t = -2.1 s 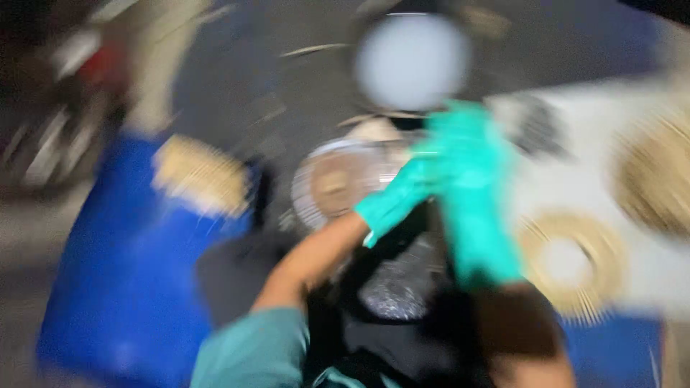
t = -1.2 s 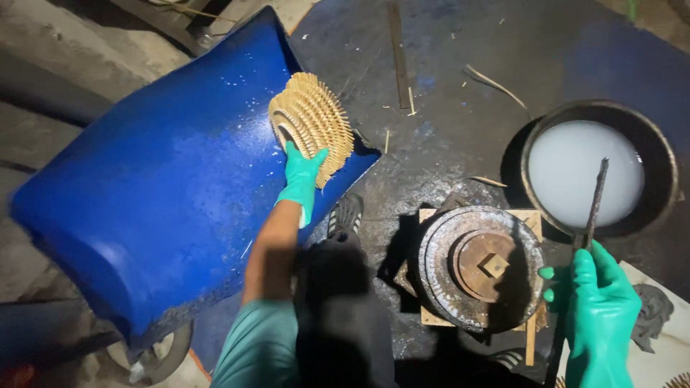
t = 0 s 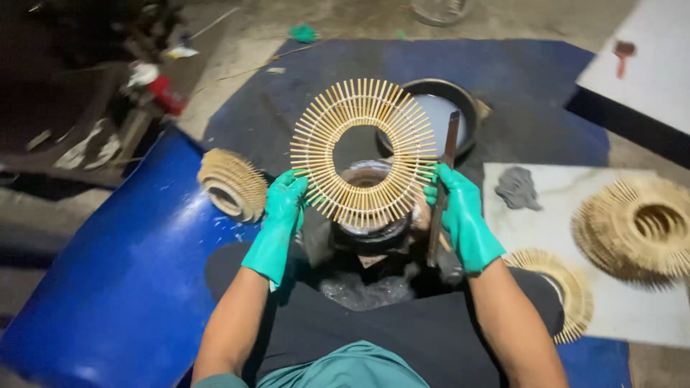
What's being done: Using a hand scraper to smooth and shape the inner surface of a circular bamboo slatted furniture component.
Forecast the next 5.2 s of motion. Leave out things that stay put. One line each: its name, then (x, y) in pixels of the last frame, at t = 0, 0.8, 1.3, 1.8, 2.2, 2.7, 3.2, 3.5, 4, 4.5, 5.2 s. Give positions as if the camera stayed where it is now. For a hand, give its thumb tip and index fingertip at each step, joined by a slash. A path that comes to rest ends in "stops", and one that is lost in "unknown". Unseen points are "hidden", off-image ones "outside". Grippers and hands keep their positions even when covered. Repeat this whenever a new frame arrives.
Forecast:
bamboo slatted ring: (363, 153) (373, 181) (371, 180) (366, 180) (366, 179) (365, 180) (366, 181) (365, 183) (371, 180) (373, 186) (372, 187)
long dark metal scraper blade: (443, 189) (430, 185) (423, 172) (419, 174) (419, 178) (416, 183) (421, 183) (416, 187) (453, 213) (423, 213) (432, 225)
left hand: (304, 182)/(307, 169) (337, 212)/(321, 188) (337, 203)/(322, 188) (375, 198)/(367, 171) (374, 199)/(368, 169) (376, 199)/(381, 163) (379, 192)/(378, 163) (377, 194)/(378, 166) (374, 195)/(365, 164) (377, 203)/(368, 166) (377, 205)/(372, 169)
right hand: (443, 168)/(433, 169) (412, 180)/(417, 183) (407, 171)/(413, 175) (404, 172)/(409, 175) (404, 174)/(410, 176) (403, 181)/(417, 181) (399, 179)/(411, 184) (396, 186)/(415, 186) (459, 174)/(450, 190) (425, 204)/(424, 200) (436, 214)/(431, 210)

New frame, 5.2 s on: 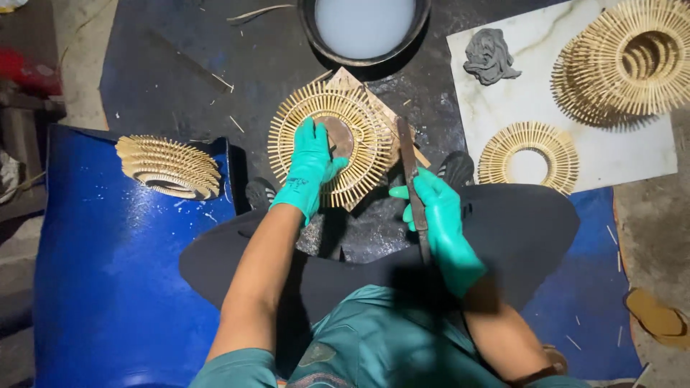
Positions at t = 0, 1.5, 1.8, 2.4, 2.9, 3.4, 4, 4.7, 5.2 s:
long dark metal scraper blade: (415, 191) (396, 197) (399, 191) (409, 194) (403, 201) (389, 191) (398, 186) (407, 203) (395, 192)
right hand: (416, 180)/(408, 169) (390, 179)/(384, 173) (393, 176)/(388, 171) (409, 184)/(402, 176) (406, 192)/(397, 192) (382, 174)/(378, 169) (396, 177)/(389, 171) (406, 189)/(399, 184) (387, 181)/(383, 176)

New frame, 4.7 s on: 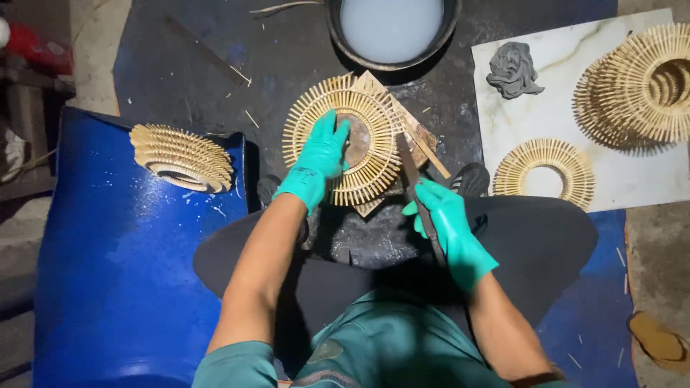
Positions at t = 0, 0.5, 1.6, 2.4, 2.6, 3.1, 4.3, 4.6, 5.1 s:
bamboo slatted ring: (344, 140) (345, 141) (350, 136) (350, 137) (355, 139) (357, 143) (366, 148) (354, 155) (352, 146)
long dark metal scraper blade: (420, 200) (410, 189) (423, 188) (425, 196) (431, 197) (429, 194) (403, 88) stops
round brown wooden disc: (345, 139) (347, 140) (350, 135) (349, 135) (354, 138) (360, 144) (344, 139) stops
left hand: (343, 158)/(346, 120) (357, 161)/(338, 120) (363, 158)/(337, 116) (355, 163)/(344, 118) (355, 164)/(353, 118) (361, 172)/(345, 128) (323, 145)/(320, 134) (338, 133)/(330, 133) (342, 115)/(342, 114)
right hand: (421, 186)/(413, 181) (403, 177)/(398, 172) (423, 178)/(416, 173) (422, 181)/(417, 175) (430, 186)/(425, 178) (427, 177)/(419, 172) (422, 102)/(431, 94) (347, 126)/(358, 125) (356, 107)/(360, 107)

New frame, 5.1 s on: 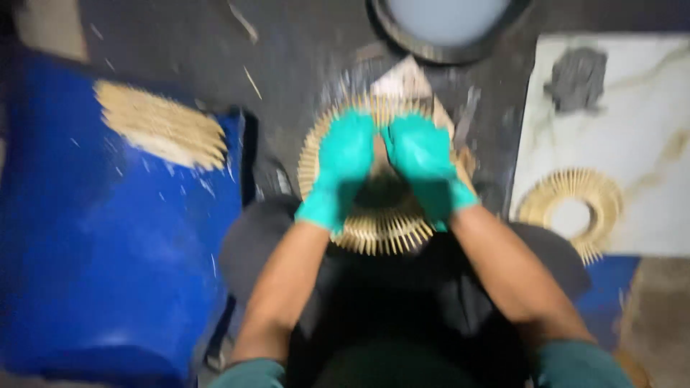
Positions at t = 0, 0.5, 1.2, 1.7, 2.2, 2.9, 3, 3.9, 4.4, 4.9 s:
bamboo slatted ring: (375, 175) (375, 180) (376, 175) (382, 176) (377, 173) (374, 179) (376, 182) (366, 174) (357, 170) (356, 171)
round brown wooden disc: (379, 178) (379, 178) (379, 178) (379, 178) (379, 178) (379, 178) (379, 178) (379, 178) (379, 178) (359, 178)
left hand: (368, 132)/(368, 129) (344, 175)/(334, 143) (354, 184)/(343, 149) (332, 179)/(331, 153) (333, 177)/(326, 150) (340, 164)/(332, 147) (352, 185)/(338, 161) (274, 188)/(259, 161) (297, 171)/(291, 156) (375, 216)/(378, 152)
right hand: (390, 131)/(395, 130) (404, 148)/(425, 157) (376, 135)/(399, 140) (458, 112)/(478, 119) (442, 156)/(467, 140) (409, 149)/(422, 146) (427, 135)/(438, 130) (442, 160)/(440, 142) (406, 153)/(412, 154) (408, 159)/(423, 147)

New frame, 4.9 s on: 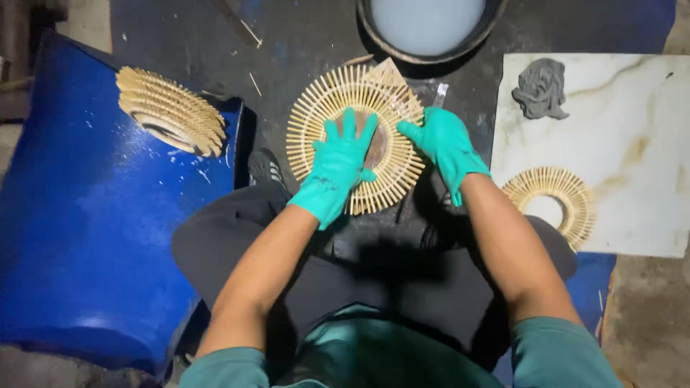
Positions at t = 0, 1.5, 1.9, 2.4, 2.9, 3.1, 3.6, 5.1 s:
bamboo slatted ring: (356, 139) (361, 154) (373, 151) (373, 153) (381, 150) (375, 149) stops
long dark metal scraper blade: (440, 97) (440, 97) (440, 97) (445, 154) (464, 193) (426, 183) (434, 208) (449, 189)
flat bamboo stick: hidden hidden hidden (450, 175) (474, 143) (417, 176) (421, 178) (420, 195)
round brown wooden disc: (358, 140) (359, 158) (371, 154) (372, 153) (380, 150) stops
left hand: (371, 187)/(375, 126) (300, 138)/(304, 139) (365, 169)/(345, 125) (380, 181)/(359, 132) (391, 169)/(371, 127) (412, 161)/(407, 150) (407, 158)/(408, 159) (386, 180)/(378, 130)
right hand: (401, 136)/(414, 130) (420, 129)/(416, 139) (451, 158)/(473, 159) (439, 186)/(468, 176) (469, 167)/(470, 176) (425, 201)/(427, 204) (435, 191)/(436, 183) (427, 198)/(424, 182)

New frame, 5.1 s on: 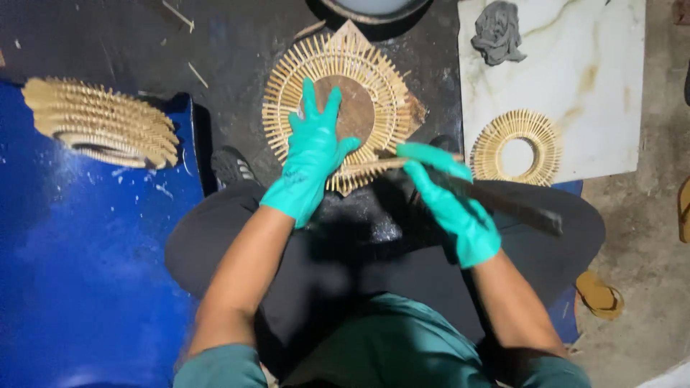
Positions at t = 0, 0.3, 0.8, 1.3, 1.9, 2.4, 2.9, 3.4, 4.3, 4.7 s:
bamboo slatted ring: (334, 111) (335, 119) (343, 111) (344, 113) (343, 114) (344, 113) (344, 112) (345, 112) stops
long dark metal scraper blade: hidden (467, 208) (578, 129) (525, 113) (511, 109) (507, 94) (590, 217) (518, 242) (502, 240) (536, 246)
flat bamboo stick: (399, 163) (401, 176) (441, 132) (425, 133) (418, 136) (414, 136) (430, 171) (402, 212) (404, 207) (408, 190)
left hand: (355, 148)/(335, 92) (354, 149)/(338, 92) (355, 149)/(347, 92) (354, 154)/(350, 94) (351, 157)/(349, 98) (348, 160)/(351, 101) (352, 153)/(348, 93) (352, 152)/(350, 93) (342, 156)/(360, 105) (354, 146)/(342, 96)
right hand: (410, 169)/(404, 151) (409, 175)/(405, 157) (452, 140)/(459, 135) (434, 139)/(447, 143) (427, 137)/(441, 135) (426, 137)/(442, 139) (442, 171)/(441, 155) (418, 207)/(414, 184) (418, 202)/(421, 184) (424, 188)/(444, 163)

